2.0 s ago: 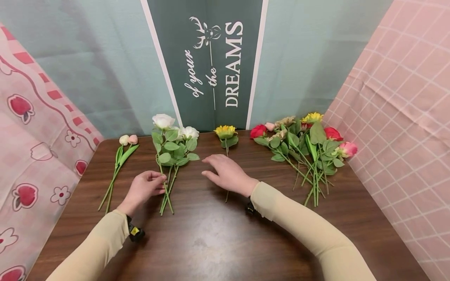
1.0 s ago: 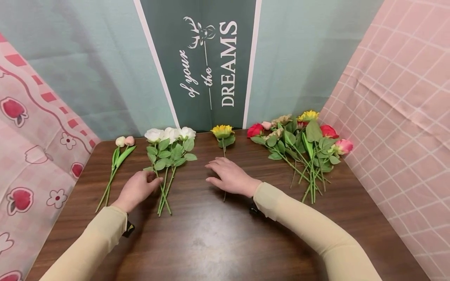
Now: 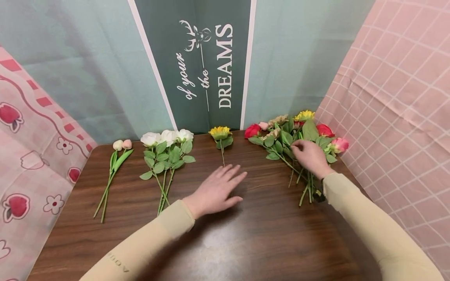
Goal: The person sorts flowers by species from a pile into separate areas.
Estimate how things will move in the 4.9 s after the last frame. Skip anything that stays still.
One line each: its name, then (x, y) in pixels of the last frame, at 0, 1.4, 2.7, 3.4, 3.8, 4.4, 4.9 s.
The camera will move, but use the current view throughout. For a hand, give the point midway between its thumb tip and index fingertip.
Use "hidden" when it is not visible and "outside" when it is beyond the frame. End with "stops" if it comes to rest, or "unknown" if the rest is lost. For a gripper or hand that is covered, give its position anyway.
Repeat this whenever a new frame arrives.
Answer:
yellow sunflower: (309, 138) (314, 140) (228, 146) (226, 146) (225, 148) (225, 157) (218, 158)
yellow sunflower: (223, 155) (223, 155) (223, 155) (223, 155) (223, 155) (223, 155) (212, 158)
left hand: (248, 187) (286, 196) (234, 184) (233, 184) (225, 178) (225, 181) (222, 182)
right hand: (297, 146) (322, 144) (231, 156) (230, 157) (236, 155) (244, 159) (245, 161)

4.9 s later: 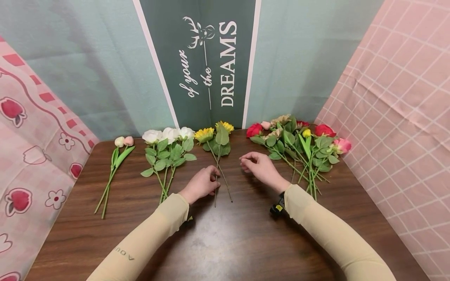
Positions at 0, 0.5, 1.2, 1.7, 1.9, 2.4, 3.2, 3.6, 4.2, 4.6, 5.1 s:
red rose: (319, 150) (319, 150) (319, 150) (319, 150) (319, 151) (318, 150) (295, 137) (251, 138) (232, 142) (206, 144) (152, 151)
left hand: (223, 181) (223, 168) (247, 175) (285, 200) (290, 206) (288, 205) (260, 181) (246, 174) (233, 170) (207, 170) (154, 173)
right hand: (247, 161) (233, 182) (285, 158) (321, 155) (318, 158) (318, 154) (298, 140) (253, 144) (232, 146) (219, 154) (194, 172)

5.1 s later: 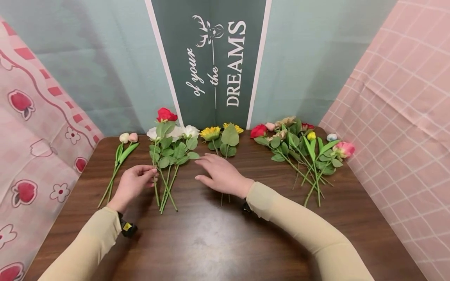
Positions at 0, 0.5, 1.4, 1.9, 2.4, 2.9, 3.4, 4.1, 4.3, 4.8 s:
yellow tulip: (314, 160) (314, 160) (314, 160) (314, 160) (314, 160) (320, 163) (327, 158) (263, 143) (254, 144) (250, 147)
left hand: (158, 170) (158, 175) (194, 167) (249, 193) (289, 204) (293, 209) (286, 199) (256, 180) (253, 181) (252, 183)
right hand: (199, 170) (197, 177) (242, 160) (303, 152) (324, 163) (322, 167) (327, 162) (262, 150) (255, 152) (254, 152)

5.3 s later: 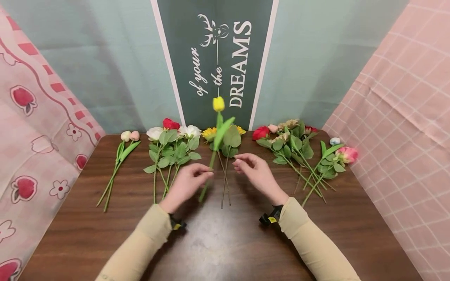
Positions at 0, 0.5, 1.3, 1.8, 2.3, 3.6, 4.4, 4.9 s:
yellow tulip: (216, 146) (113, 161) (116, 166) stops
pink tulip: (294, 150) (294, 150) (294, 150) (294, 150) (294, 150) (305, 146) (285, 138) (255, 141)
left hand: (215, 174) (115, 180) (120, 175) (205, 178) (270, 202) unknown
right hand: (239, 159) (193, 178) (209, 179) (274, 158) (312, 155) (321, 157) (295, 152) (257, 159)

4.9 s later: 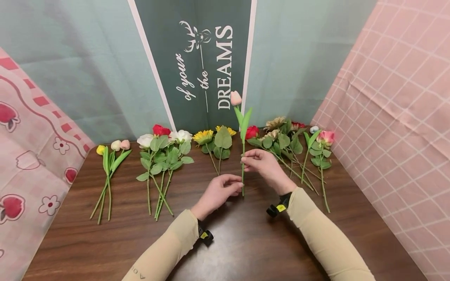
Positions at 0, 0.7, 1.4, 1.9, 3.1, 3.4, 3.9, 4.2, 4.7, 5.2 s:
pink tulip: (243, 140) (245, 154) (214, 161) (139, 159) (111, 168) stops
left hand: (247, 184) (244, 197) (221, 180) (139, 174) (112, 168) (162, 166) (235, 188) (265, 202) unknown
right hand: (247, 158) (248, 155) (218, 162) (183, 177) (189, 186) (224, 168) (297, 149) (327, 152) (326, 166) (324, 168)

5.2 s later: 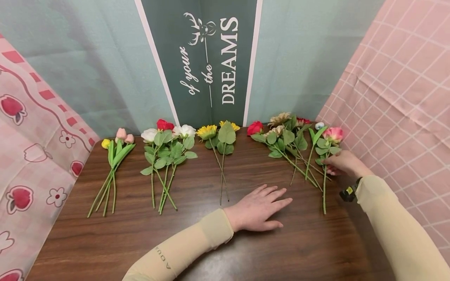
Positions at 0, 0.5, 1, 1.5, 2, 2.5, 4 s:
pink rose: (326, 162) (311, 146) (250, 143) (242, 146) (239, 147) (239, 147) (160, 158)
right hand: (330, 166) (312, 149) (255, 145) (245, 148) (243, 152) (242, 152) (201, 171)

